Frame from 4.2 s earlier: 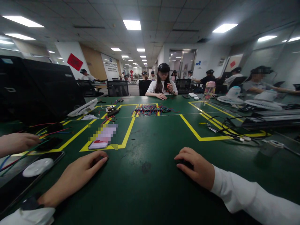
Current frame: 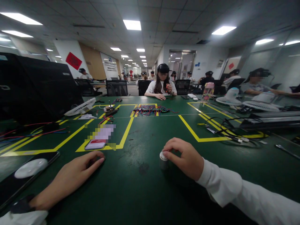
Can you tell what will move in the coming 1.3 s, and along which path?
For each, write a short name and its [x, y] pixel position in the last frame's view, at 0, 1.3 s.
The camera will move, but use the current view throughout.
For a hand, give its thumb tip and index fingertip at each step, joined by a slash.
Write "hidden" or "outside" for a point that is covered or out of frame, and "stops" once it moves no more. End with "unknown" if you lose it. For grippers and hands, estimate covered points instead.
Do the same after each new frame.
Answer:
gray metal cylindrical motor: [164, 161] [181, 144]
right hand: [165, 150]/[164, 151] [179, 144]/[180, 136]

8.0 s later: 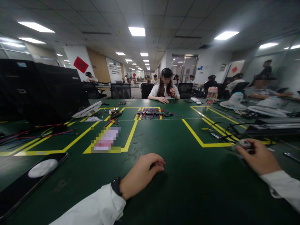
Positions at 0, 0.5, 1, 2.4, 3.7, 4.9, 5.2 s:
gray metal cylindrical motor: [242, 148] [274, 154] [275, 154] [275, 154] [275, 154] [232, 149] [172, 168]
small metal nut: hidden hidden [164, 171] hidden hidden hidden [171, 163]
left hand: [163, 168]/[166, 167] [166, 169]/[171, 159] [142, 146]/[143, 148] [145, 148]/[146, 152] [145, 149]/[146, 153] stops
right hand: [237, 145]/[242, 142] [264, 149]/[278, 149] [255, 148]/[265, 138] [280, 146]/[285, 147] [283, 146]/[293, 152] [232, 149]/[234, 140] [170, 175]/[168, 162]

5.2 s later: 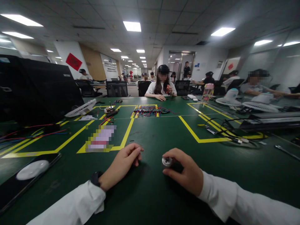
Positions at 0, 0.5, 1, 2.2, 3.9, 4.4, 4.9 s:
gray metal cylindrical motor: [167, 164] [168, 164] [170, 163] [276, 152] [276, 152] hidden hidden
small metal nut: [167, 159] hidden hidden [155, 169] hidden hidden hidden
left hand: [142, 148]/[143, 152] [170, 157]/[171, 160] [156, 171]/[158, 170] [134, 139]/[144, 147] [136, 141]/[145, 149] stops
right hand: [166, 171]/[164, 159] [164, 174]/[163, 160] [169, 173]/[166, 160] [223, 160]/[222, 149] unknown

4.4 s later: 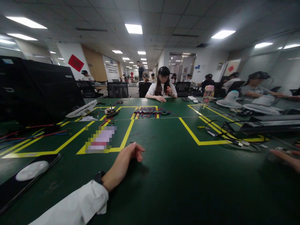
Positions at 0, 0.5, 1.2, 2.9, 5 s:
gray metal cylindrical motor: hidden hidden [164, 167] [275, 156] [275, 156]
small metal nut: hidden hidden [165, 163] [154, 168] [154, 168]
left hand: [136, 143]/[144, 151] [137, 142]/[145, 151] [158, 158]/[162, 154] [120, 137]/[135, 142] [124, 137]/[135, 146]

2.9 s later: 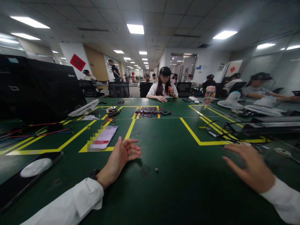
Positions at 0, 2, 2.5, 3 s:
gray metal cylindrical motor: [278, 156] [278, 156] [275, 153] [273, 151]
left hand: [122, 136]/[137, 141] [126, 136]/[136, 145] [126, 136]/[137, 145] [130, 137]/[138, 146]

